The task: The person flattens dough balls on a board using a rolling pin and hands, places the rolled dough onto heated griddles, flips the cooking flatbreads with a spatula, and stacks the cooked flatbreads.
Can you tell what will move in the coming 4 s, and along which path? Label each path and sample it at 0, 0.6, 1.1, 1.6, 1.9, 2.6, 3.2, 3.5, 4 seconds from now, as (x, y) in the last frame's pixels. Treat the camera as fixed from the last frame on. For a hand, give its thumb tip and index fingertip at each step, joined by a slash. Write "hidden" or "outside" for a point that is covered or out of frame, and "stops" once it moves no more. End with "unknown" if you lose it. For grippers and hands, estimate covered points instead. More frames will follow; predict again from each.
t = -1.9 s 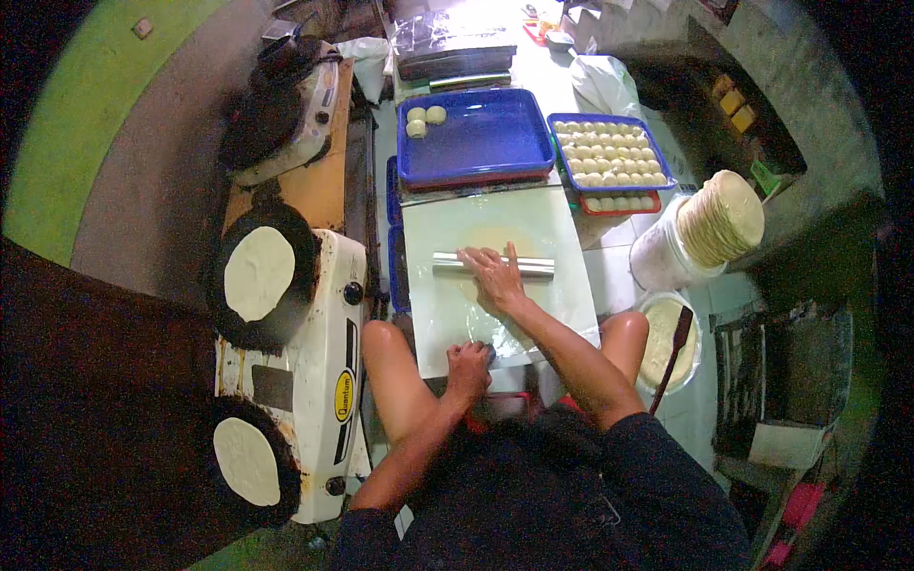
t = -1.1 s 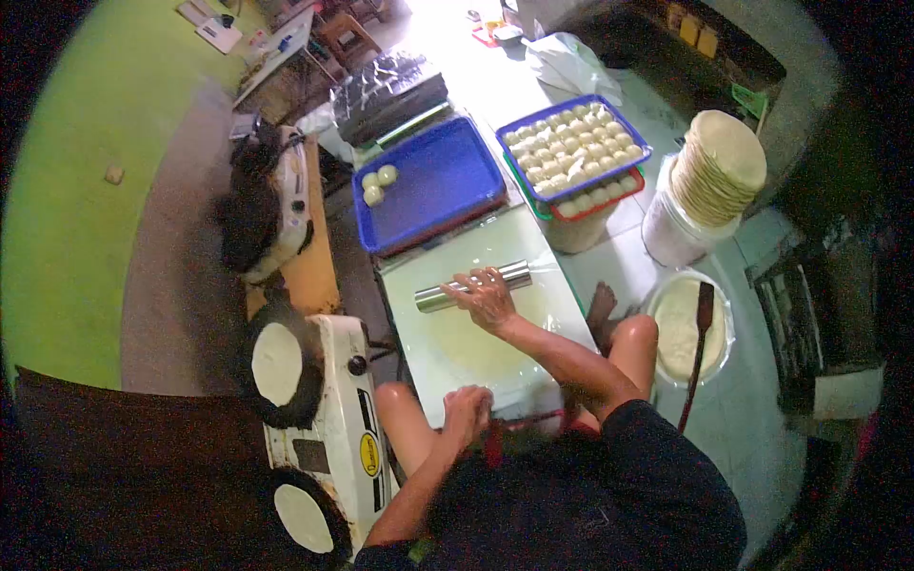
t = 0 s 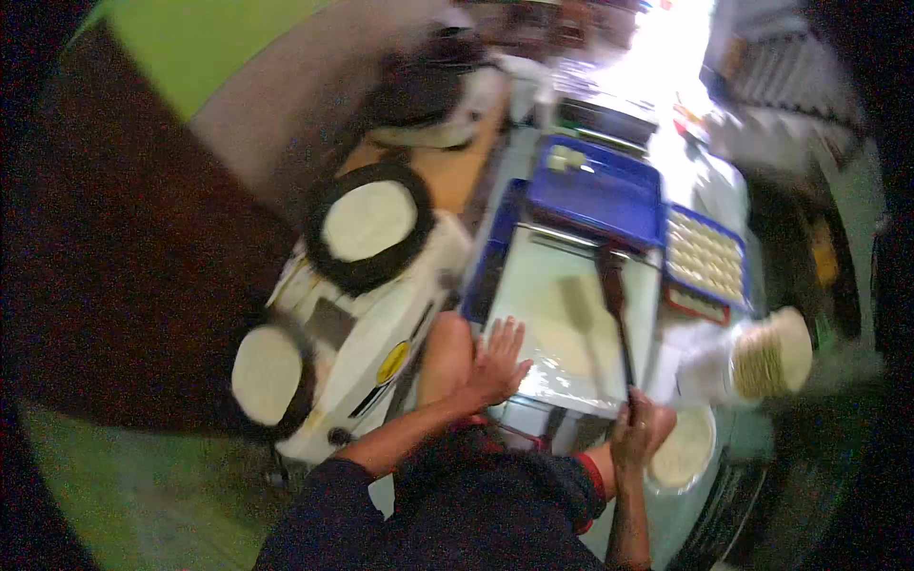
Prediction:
long dark spatula: (621, 325) (308, 370) (269, 388) (321, 334) (305, 361) (678, 399) (668, 489) (669, 483) (690, 453)
round flatbread: (267, 374) (267, 374) (255, 373) (274, 364) (268, 372) (672, 330) (691, 446) (682, 443) (675, 454)
left hand: (529, 364)/(518, 325) (388, 424)/(382, 410) (360, 443)/(368, 433) (262, 405)/(258, 353) (258, 364)/(252, 327) (464, 300)/(466, 284) (617, 381)/(623, 375) (585, 374)/(591, 365) (554, 355)/(555, 346)
right hand: (627, 409)/(631, 393) (342, 376)/(325, 369) (320, 384)/(302, 381) (378, 328)/(359, 321) (349, 360)/(333, 355) (666, 452)/(674, 437) (660, 500)/(661, 496) (650, 502)/(649, 504) (661, 487)/(664, 492)

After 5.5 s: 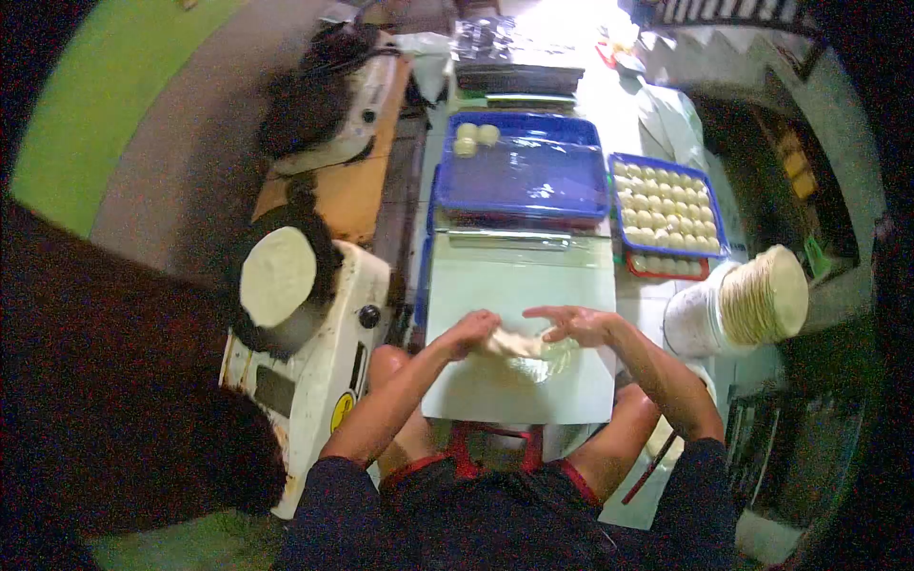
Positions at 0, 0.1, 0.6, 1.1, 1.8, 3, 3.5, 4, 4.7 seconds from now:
clear plastic sheet: (517, 228) (517, 228) hidden hidden hidden (498, 279) (510, 319) (515, 290) (513, 284)
round flatbread: (517, 344) (518, 367) (251, 442) (239, 446) stops
piece of pale dough: (488, 134) (488, 134) hidden hidden hidden (492, 137) (485, 157) (524, 230) (509, 326)
left hand: (502, 319)/(505, 326) (488, 352)/(494, 354) (211, 462)/(218, 454) (252, 503)/(250, 493) (246, 471)/(226, 458) (466, 297)/(460, 264) (492, 409)/(500, 390) (480, 275)/(476, 271) (504, 281)/(497, 275)
right hand: (546, 342)/(527, 314) (534, 361)/(508, 335) (219, 444)/(202, 429) (263, 458)/(251, 457) (289, 427)/(288, 416) (490, 137)/(506, 139) (484, 158)/(478, 150) (525, 227)/(521, 218) (474, 329)/(494, 291)

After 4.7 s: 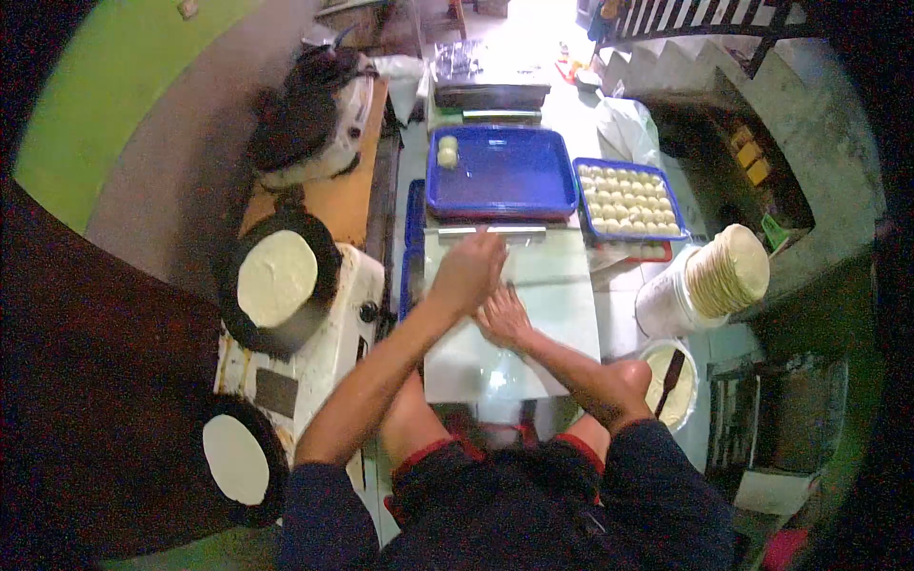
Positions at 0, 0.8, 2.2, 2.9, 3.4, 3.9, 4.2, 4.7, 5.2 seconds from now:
steel rolling pin: (491, 231) (488, 246) (504, 299) (505, 301) (517, 303) (506, 279) (502, 236) stops
long dark spatula: (667, 385) (667, 385) (667, 385) (667, 385) (667, 385) (667, 385) (667, 385) (659, 403) (422, 301)
clear plastic sheet: (507, 257) (509, 318) (516, 317) (511, 319) (523, 319) (525, 312) (526, 320) (524, 319) (488, 330)
left hand: (500, 252)/(494, 248) (495, 393)/(499, 385) (489, 399)/(496, 392) (489, 398)/(498, 390) (494, 391)/(497, 391) (492, 402)/(500, 391) (514, 332)/(512, 300) (531, 320)/(521, 286) (466, 363)/(441, 331)
right hand: (469, 313)/(482, 279) (485, 257)/(477, 225) (493, 308)/(489, 281) (481, 307)/(474, 269) (501, 329)/(495, 317) (503, 287)/(498, 263) (580, 257)/(594, 233) (638, 436)/(663, 433) (489, 356)/(472, 335)

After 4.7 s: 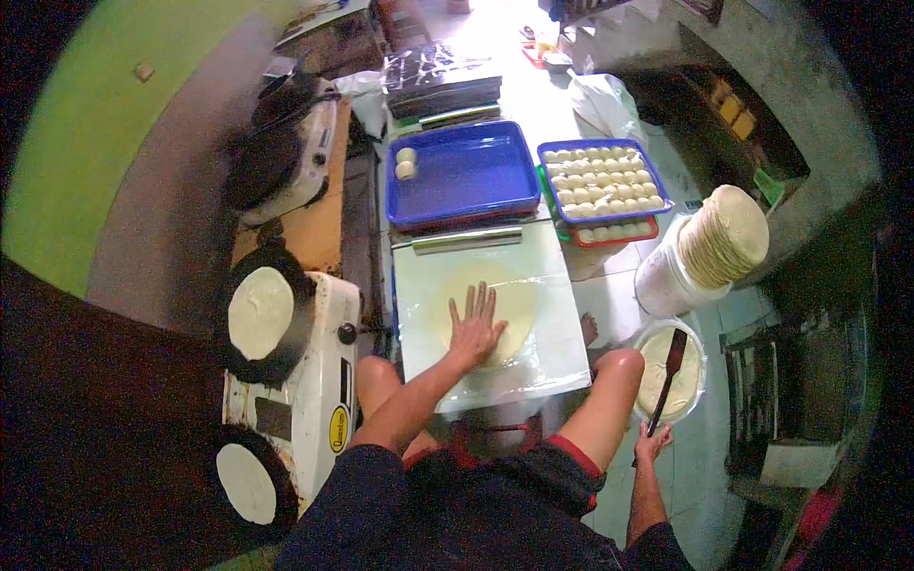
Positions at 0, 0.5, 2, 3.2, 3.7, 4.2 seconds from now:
long dark spatula: (664, 388) (376, 323) (345, 294) (691, 396) (660, 404) (666, 393)
clear plastic sheet: (488, 325) (434, 346) (404, 353) (516, 326) (525, 327) (506, 322)
round flatbread: (260, 313) (260, 313) (264, 314) (703, 372) (676, 370) (669, 373)
left hand: (505, 322)/(490, 289) (435, 376)/(407, 347) (284, 313)/(262, 321) (557, 357)/(551, 352) (535, 373)/(530, 366) (500, 380)/(499, 361)
right hand: (644, 425)/(671, 420) (442, 371)/(421, 352) (380, 312)/(368, 300) (693, 435)/(697, 427) (659, 432)/(672, 426) (647, 437)/(643, 442)

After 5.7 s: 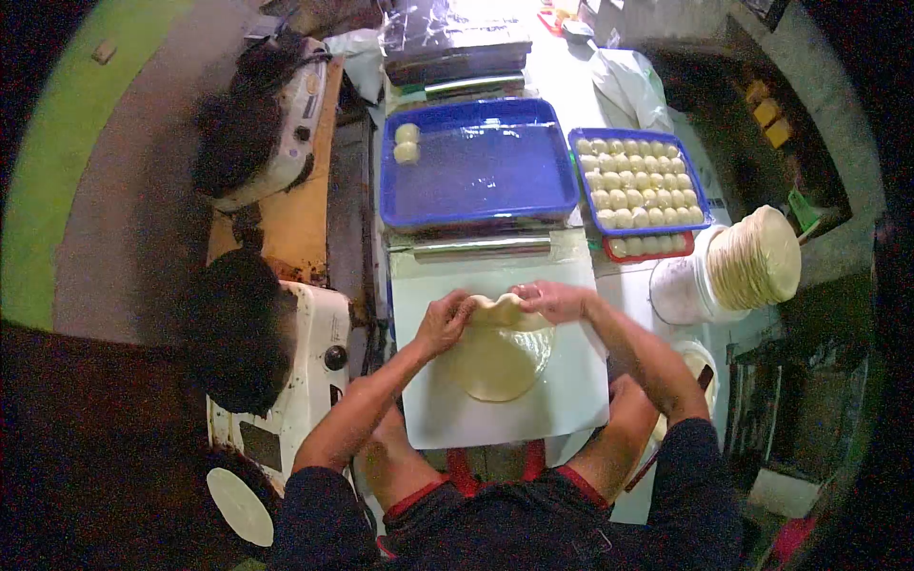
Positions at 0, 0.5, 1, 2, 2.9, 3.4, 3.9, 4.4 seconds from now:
clear plastic sheet: (486, 228) (486, 228) hidden hidden (492, 239) (454, 290) (454, 262) (484, 284)
piece of pale dough: (498, 347) (448, 418) (179, 314) (227, 333) (237, 331) stops
piece of pale dough: (406, 153) (406, 153) (406, 153) (406, 153) (406, 153) (405, 153) (445, 249) (484, 355)
left hand: (473, 306)/(470, 310) (410, 410)/(421, 410) (163, 352)/(162, 334) (226, 382)/(221, 369) (381, 242)/(374, 256) (387, 284)/(343, 246) (396, 240)/(396, 233) (425, 287)/(423, 278)
right hand: (521, 323)/(504, 313) (435, 406)/(402, 364) (177, 330)/(161, 311) (232, 393)/(230, 366) (608, 217)/(608, 223) (401, 164)/(415, 152) (440, 267)/(435, 242) (424, 365)/(448, 306)

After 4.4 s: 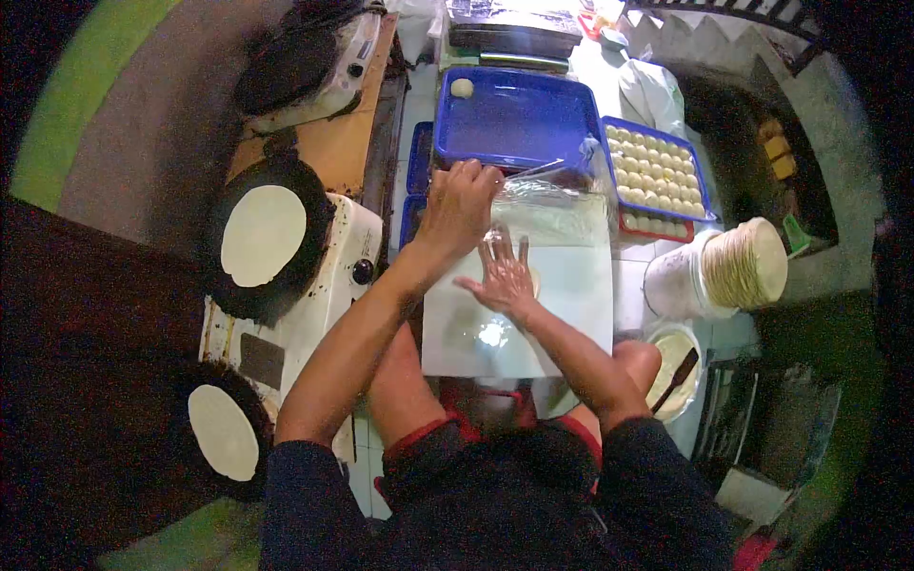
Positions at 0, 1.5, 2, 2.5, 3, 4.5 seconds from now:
steel rolling pin: (531, 197) (503, 251) (511, 268) (512, 263) (505, 266) (518, 193)
clear plastic sheet: (543, 197) (524, 288) (523, 291) (529, 295) (523, 291) (545, 288)
piece of pale dough: (514, 281) (516, 279) (514, 278) (523, 279) (517, 281) (534, 280)
left hand: (496, 189)/(495, 182) (492, 375)/(502, 363) (491, 367)/(500, 362) (491, 374)/(501, 363) (488, 370)/(491, 358) (554, 272)/(541, 235)
right hand: (457, 283)/(487, 233) (488, 269)/(483, 238) (499, 266)/(500, 234) (501, 276)/(498, 254) (489, 261)/(500, 219) (675, 321)/(702, 309)

